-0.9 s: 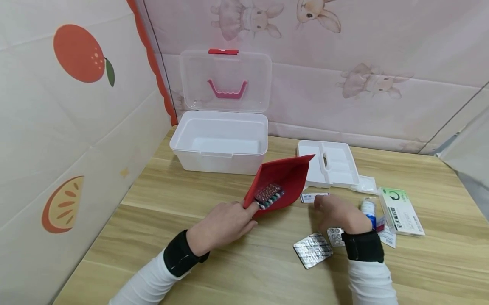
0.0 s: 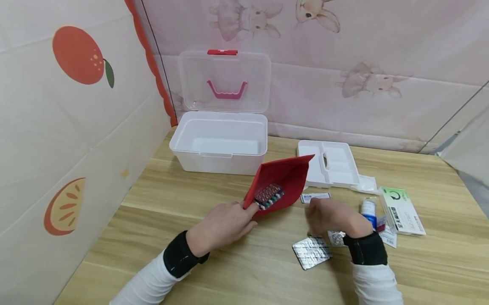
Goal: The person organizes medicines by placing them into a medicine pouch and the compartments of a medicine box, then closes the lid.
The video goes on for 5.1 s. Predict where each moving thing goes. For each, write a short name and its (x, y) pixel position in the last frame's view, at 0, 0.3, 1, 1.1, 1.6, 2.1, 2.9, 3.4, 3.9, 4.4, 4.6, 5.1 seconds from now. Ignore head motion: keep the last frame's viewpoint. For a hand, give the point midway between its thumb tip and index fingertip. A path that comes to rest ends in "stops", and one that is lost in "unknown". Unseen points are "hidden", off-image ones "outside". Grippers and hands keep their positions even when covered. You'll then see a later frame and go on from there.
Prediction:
large silver blister pack: (312, 252) (312, 252) (307, 239) (307, 238) (303, 231) (306, 206) (312, 196) (318, 184) (320, 174) (317, 174) (311, 176) (300, 183)
right hand: (305, 225) (302, 237) (302, 234) (301, 233) (300, 227) (304, 212) (305, 198) (310, 189) (316, 175) (307, 182) (302, 185) (291, 194)

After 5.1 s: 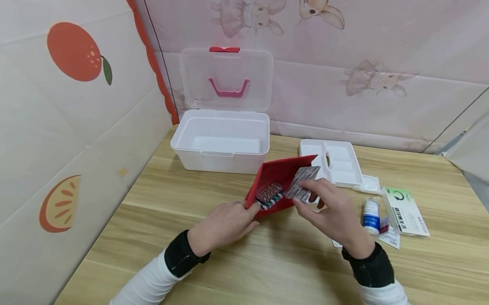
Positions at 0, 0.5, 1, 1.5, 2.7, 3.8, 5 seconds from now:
large silver blister pack: (303, 184) (294, 189) (286, 191) (278, 195) hidden hidden hidden
right hand: (294, 194) (284, 196) (279, 195) (275, 197) (269, 212) (280, 203) (335, 179)

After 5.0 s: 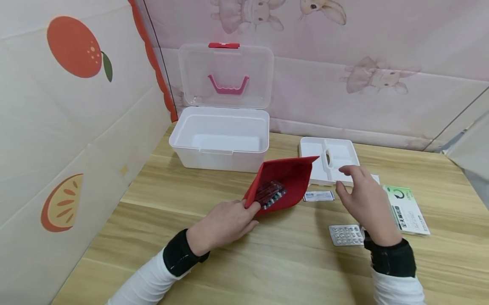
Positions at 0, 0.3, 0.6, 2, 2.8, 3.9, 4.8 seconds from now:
adhesive bandage packet: (319, 196) (319, 196) (314, 197) (318, 202) (337, 171) (296, 190) (290, 195)
right hand: (335, 178) (325, 188) (315, 202) (318, 204) (329, 177) (289, 195) (282, 199)

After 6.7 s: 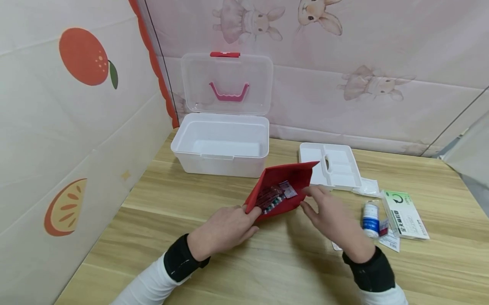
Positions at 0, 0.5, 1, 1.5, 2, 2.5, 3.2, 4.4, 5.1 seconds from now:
blister pack of white tablets: (337, 246) (341, 245) (345, 244) (348, 244) (342, 232) (333, 222) (336, 182) (293, 192) (281, 193)
right hand: (297, 201) (315, 243) (317, 241) (322, 236) (334, 234) (324, 220) (326, 192) (292, 203) (283, 199)

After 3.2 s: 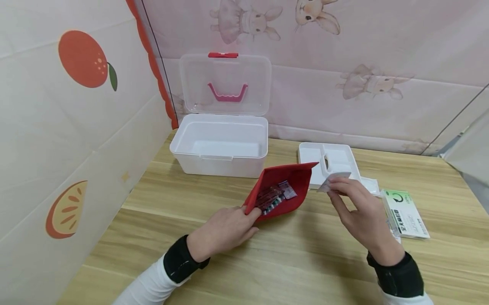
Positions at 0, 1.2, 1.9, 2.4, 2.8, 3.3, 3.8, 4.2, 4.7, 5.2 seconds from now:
blister pack of white tablets: (333, 181) (291, 192) (278, 196) hidden hidden hidden hidden hidden hidden hidden
white adhesive bandage packet: hidden hidden hidden hidden hidden hidden (308, 190) (303, 200) (301, 198) (311, 209)
left hand: (254, 226) (255, 226) (254, 226) (254, 225) (255, 225) (253, 225) (254, 217) (250, 210) stops
right hand: (325, 191) (290, 203) (282, 199) (269, 197) (267, 198) (289, 178) (327, 169) (293, 200) (292, 206) (305, 209)

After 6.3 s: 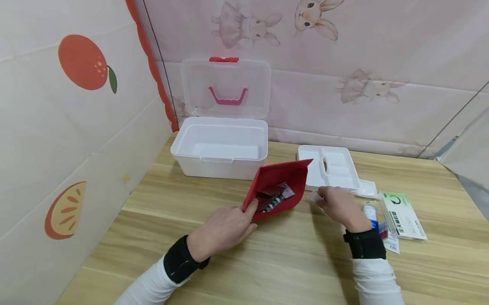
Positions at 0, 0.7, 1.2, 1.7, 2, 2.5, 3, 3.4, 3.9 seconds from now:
white adhesive bandage packet: (317, 198) (334, 173) (322, 163) (294, 177) (288, 182) (280, 187) (279, 187) (280, 186) (283, 185)
right hand: (313, 201) (337, 163) (325, 163) (295, 181) (286, 190) (276, 193) (275, 193) (278, 191) (294, 182)

